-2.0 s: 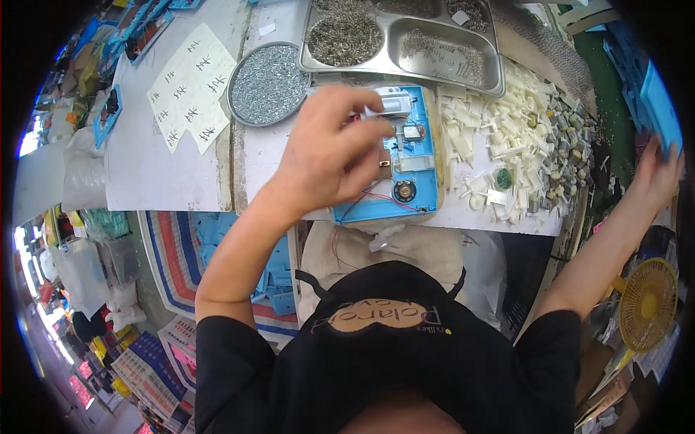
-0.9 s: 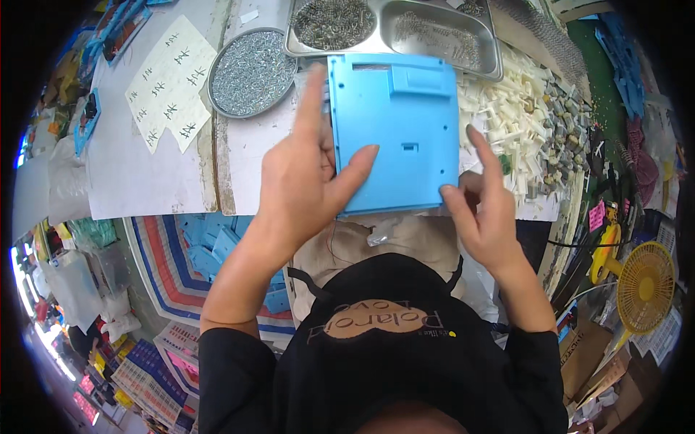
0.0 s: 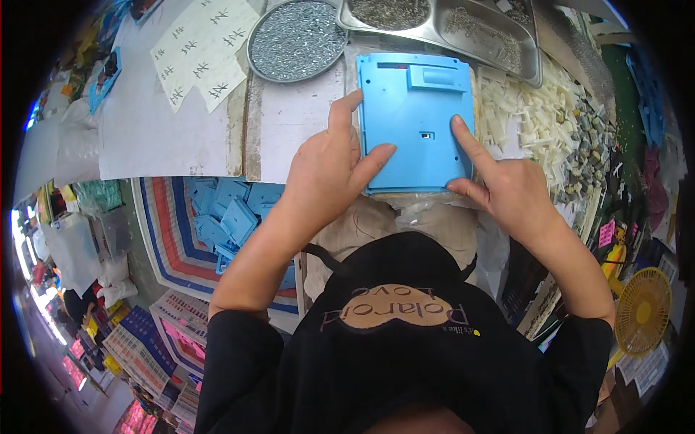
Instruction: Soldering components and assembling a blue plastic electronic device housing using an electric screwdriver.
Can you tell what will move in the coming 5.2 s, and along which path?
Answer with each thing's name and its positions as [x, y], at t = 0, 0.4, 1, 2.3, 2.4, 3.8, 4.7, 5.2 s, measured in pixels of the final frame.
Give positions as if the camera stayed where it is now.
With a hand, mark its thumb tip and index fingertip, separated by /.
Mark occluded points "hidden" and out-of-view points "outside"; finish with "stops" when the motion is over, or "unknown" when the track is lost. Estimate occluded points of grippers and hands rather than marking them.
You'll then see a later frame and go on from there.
left hand: [384, 149]/[360, 101] [286, 56]/[276, 55] [293, 51]/[291, 50] [322, 121]/[319, 130] [322, 121]/[319, 130] [300, 58]/[289, 60] [449, 175]/[458, 162] [316, 62]/[310, 49]
right hand: [457, 188]/[456, 119] [438, 137]/[440, 103] [317, 6]/outside [460, 65]/[461, 62] [459, 65]/[460, 63] [499, 82]/[500, 82] [467, 129]/[473, 105] [584, 61]/[589, 37]

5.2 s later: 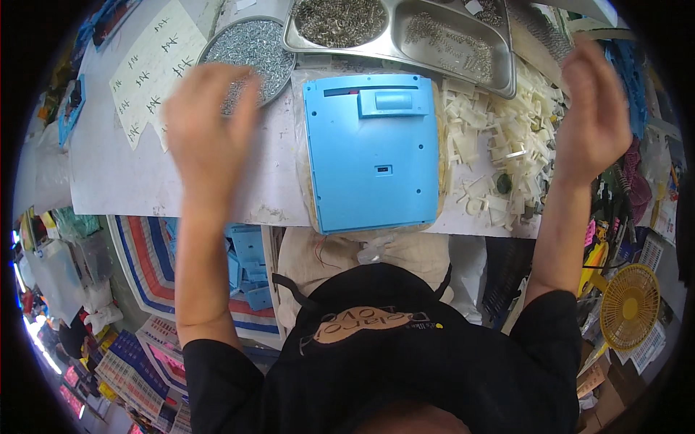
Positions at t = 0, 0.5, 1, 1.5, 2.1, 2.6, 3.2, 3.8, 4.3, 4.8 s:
blue plastic back cover: [371, 152] [371, 152] [371, 152] [371, 152] [371, 152] [378, 145] [377, 142] [379, 140] [355, 149] [355, 149]
grey electric screwdriver: hidden [561, 17] [598, 261] [596, 273] [586, 283] [572, 293] [592, 198] [571, 68] [611, 203] [591, 129]
left hand: [264, 90]/[257, 75] [246, 76]/[239, 81] [406, 236]/[409, 225] [399, 231]/[410, 221] [344, 180]/[316, 185] [387, 211]/[370, 200] [384, 210]/[365, 200] [385, 215]/[368, 204] [377, 198]/[369, 183] [343, 163]/[328, 136]

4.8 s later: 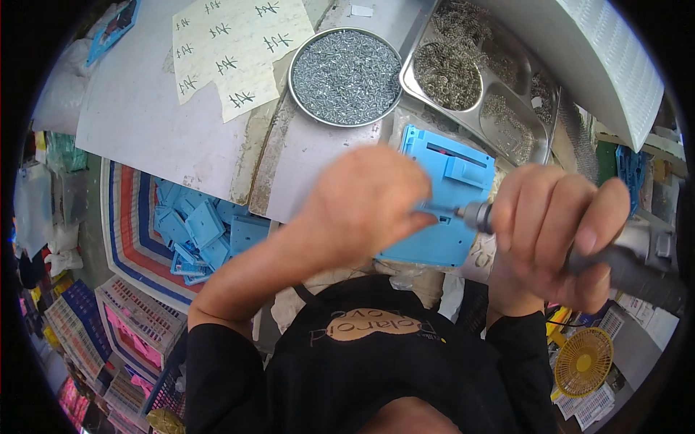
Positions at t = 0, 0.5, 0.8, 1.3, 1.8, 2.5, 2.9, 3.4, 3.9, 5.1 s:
grey electric screwdriver: [592, 247] [552, 127] [528, 118] [537, 162] [548, 256] [465, 333] [544, 337] [505, 369] [438, 404] [588, 311]
left hand: [417, 206]/[419, 184] [343, 95]/[339, 86] [354, 83]/[342, 83] [384, 165]/[378, 153] [394, 203]/[394, 192] [341, 75]/[331, 73] [389, 215]/[382, 212] [376, 253]/[394, 239] [377, 237]/[395, 218] [436, 225]/[458, 199]
right hand: [598, 277]/[589, 231] [492, 103]/[492, 93] [453, 99]/[460, 97] [452, 137]/[464, 122] [568, 292]/[537, 234] [381, 279]/[411, 254] [539, 361]/[551, 308] [489, 358]/[490, 309] [377, 318]/[399, 307] [546, 277]/[546, 255]

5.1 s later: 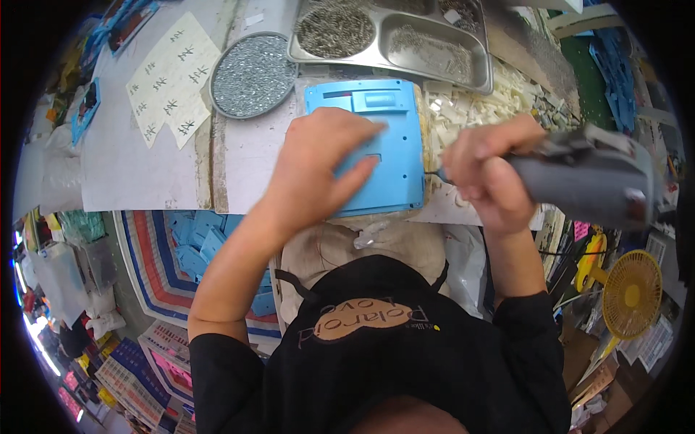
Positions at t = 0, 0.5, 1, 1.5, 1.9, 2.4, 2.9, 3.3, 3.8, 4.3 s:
blue plastic back cover: [369, 146] [131, 205] hidden hidden hidden hidden hidden hidden hidden hidden
blue housing with circuit board: [369, 150] [134, 206] hidden hidden hidden hidden hidden hidden hidden hidden
grey electric screwdriver: [559, 179] [634, 183] [616, 116] [637, 125] [634, 125] [626, 109] [635, 126] hidden hidden hidden
blue housing with circuit board: [86, 110] [86, 110] [86, 110] [83, 112] [82, 113] [88, 115] [120, 102] [123, 90] [272, 69] [370, 155]
left hand: [370, 168]/[381, 133] [122, 233]/[112, 233] [121, 196]/[112, 200] [110, 94]/[97, 105] [109, 98]/[95, 114] [116, 100]/[96, 113] [121, 116]/[120, 128] [124, 117]/[128, 120] [239, 143]/[227, 106] [324, 198]/[303, 146]
right hand: [491, 167]/[485, 144] [634, 174]/[620, 133] [590, 100]/[572, 77] [605, 116]/[598, 103] [604, 108]/[594, 95] [592, 96]/[584, 84] [603, 110]/[591, 89] [580, 186]/[618, 160] [388, 88]/[305, 92] [404, 137]/[418, 98]

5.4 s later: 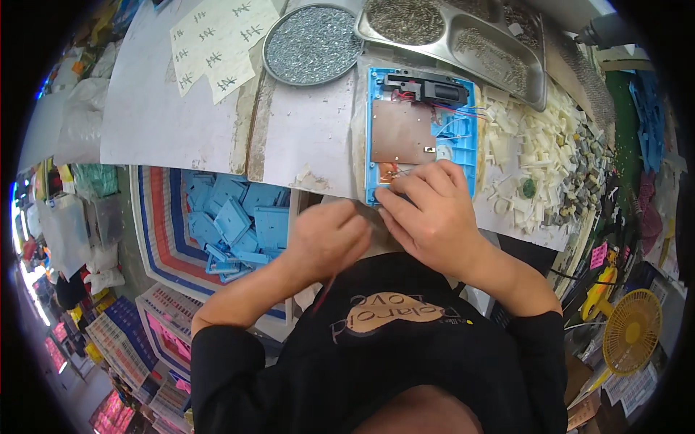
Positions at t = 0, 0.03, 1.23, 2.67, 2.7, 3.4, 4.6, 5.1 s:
white plastic plunger: hidden hidden hidden hidden hidden hidden [537, 175] [524, 78]
left hand: [364, 228]/[359, 226] [364, 236]/[360, 232] [366, 217]/[370, 203] [346, 202]/[350, 187] [344, 201]/[349, 186] [349, 206]/[355, 189] [487, 59]/[487, 51] [487, 49]/[492, 46]

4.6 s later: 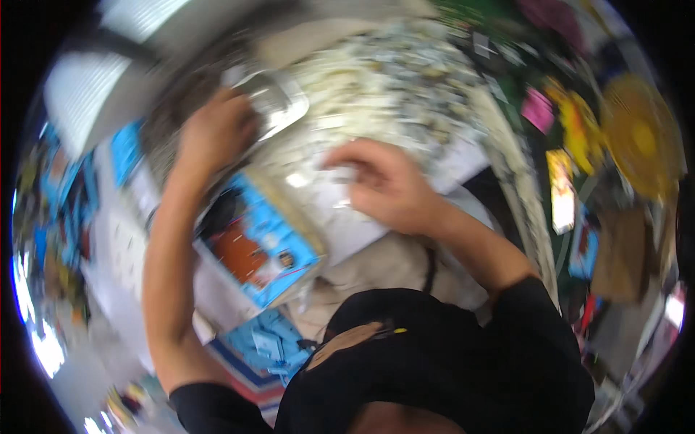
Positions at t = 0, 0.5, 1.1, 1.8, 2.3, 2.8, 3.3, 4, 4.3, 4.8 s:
white plastic plunger: [339, 174] [232, 147] [273, 219] [322, 294] [341, 283] [342, 256] [277, 233] [274, 236] stops
small metal coil spring: hidden hidden hidden [299, 313] [320, 303] [318, 275] [264, 245] [260, 249] stops
left hand: [250, 120]/[245, 114] [197, 172]/[198, 163] [263, 304]/[273, 287] [283, 292]/[285, 292] [263, 211]/[256, 211] [274, 220]/[271, 216] [255, 242]/[252, 241] [254, 242]/[251, 242] [272, 266]/[257, 263] [272, 261]/[263, 260]
right hand: [353, 192]/[326, 168] [212, 155]/[226, 158] [262, 302]/[240, 287] [344, 293]/[312, 283] [359, 289]/[334, 273] [360, 264]/[338, 244] [303, 225]/[278, 224] [300, 233]/[275, 224] [400, 100]/[402, 87] [423, 74]/[441, 65]

